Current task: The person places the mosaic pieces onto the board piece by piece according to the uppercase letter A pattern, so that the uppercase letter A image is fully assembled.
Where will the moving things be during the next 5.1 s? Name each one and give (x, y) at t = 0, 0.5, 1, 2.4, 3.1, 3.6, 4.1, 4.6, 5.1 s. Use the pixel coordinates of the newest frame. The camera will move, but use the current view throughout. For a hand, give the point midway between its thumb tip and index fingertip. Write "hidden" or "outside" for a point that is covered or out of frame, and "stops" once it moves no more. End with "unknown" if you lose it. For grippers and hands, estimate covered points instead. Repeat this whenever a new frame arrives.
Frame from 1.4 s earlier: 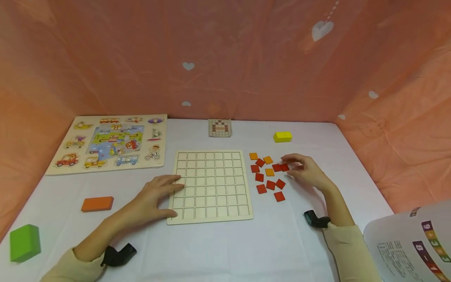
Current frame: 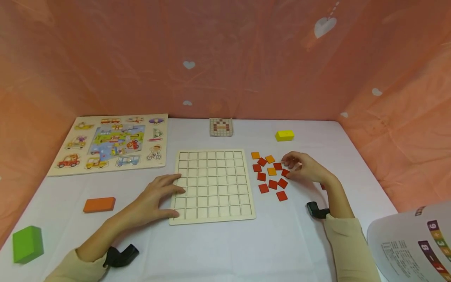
red square mosaic tile: (285, 173) (287, 173) (254, 154) (211, 155) stops
red square mosaic tile: (278, 166) (278, 166) (278, 166) (278, 166) (277, 166) (278, 165) (282, 164) (259, 151) (205, 160)
right hand: (281, 169) (281, 171) (250, 154) (210, 152) (269, 162) (271, 164) (276, 163) (253, 152) (202, 158)

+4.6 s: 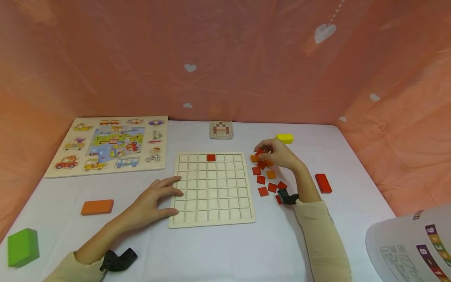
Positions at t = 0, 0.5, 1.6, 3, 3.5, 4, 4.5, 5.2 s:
red square mosaic tile: (259, 154) (205, 162) (202, 166) stops
red square mosaic tile: (261, 165) (261, 165) (261, 165) (262, 166) (262, 166) (262, 163) (230, 159) (221, 166)
right hand: (253, 155) (202, 160) (205, 156) (257, 167) (259, 167) (257, 162) (227, 157) (217, 163)

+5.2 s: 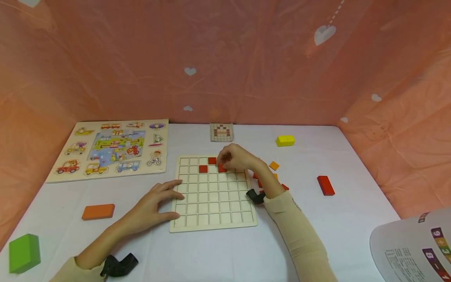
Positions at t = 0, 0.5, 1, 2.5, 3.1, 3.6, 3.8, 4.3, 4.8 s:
red square mosaic tile: (285, 188) (285, 188) (285, 188) (285, 190) (218, 172) (197, 176) (195, 176) stops
right hand: (218, 166) (220, 166) (262, 176) (278, 187) (216, 171) (194, 173) (192, 172) (193, 190) (192, 193)

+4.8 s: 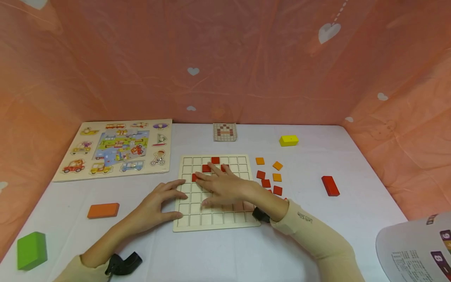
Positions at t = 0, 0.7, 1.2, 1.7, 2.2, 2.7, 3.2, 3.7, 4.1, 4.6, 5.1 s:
red square mosaic tile: (261, 175) (261, 175) (260, 175) (257, 178) (259, 180) (244, 173) (202, 181) (200, 185) (199, 185) stops
right hand: (195, 193) (256, 175) (257, 179) (255, 179) (255, 182) (240, 173) (199, 180) (199, 179) (199, 199) (197, 201) (206, 196)

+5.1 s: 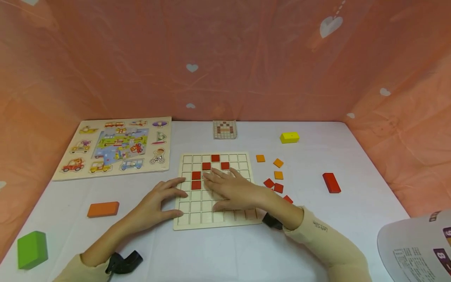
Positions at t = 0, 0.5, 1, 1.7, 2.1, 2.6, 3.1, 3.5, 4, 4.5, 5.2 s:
red square mosaic tile: (268, 183) (268, 183) (268, 185) (268, 185) (222, 183) (200, 195) (198, 195) stops
right hand: (206, 194) (257, 181) (264, 183) (263, 183) (219, 183) (198, 193) (201, 212) (198, 214) (222, 198) (274, 188) (275, 189)

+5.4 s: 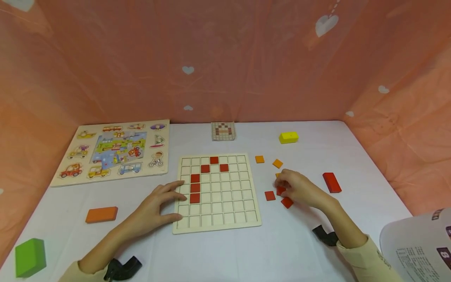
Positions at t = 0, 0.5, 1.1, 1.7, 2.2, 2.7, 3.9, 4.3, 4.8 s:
red square mosaic tile: (280, 190) (266, 177) (234, 175) (235, 176) (234, 176) (234, 176) (234, 176) (234, 176) hidden
red square mosaic tile: (270, 196) (270, 196) (270, 196) (270, 196) (270, 196) (270, 196) (257, 184) (241, 180) (236, 184)
right hand: (275, 192) (262, 177) (230, 173) (231, 174) (243, 174) (262, 194) (249, 186) (235, 181) (233, 182)

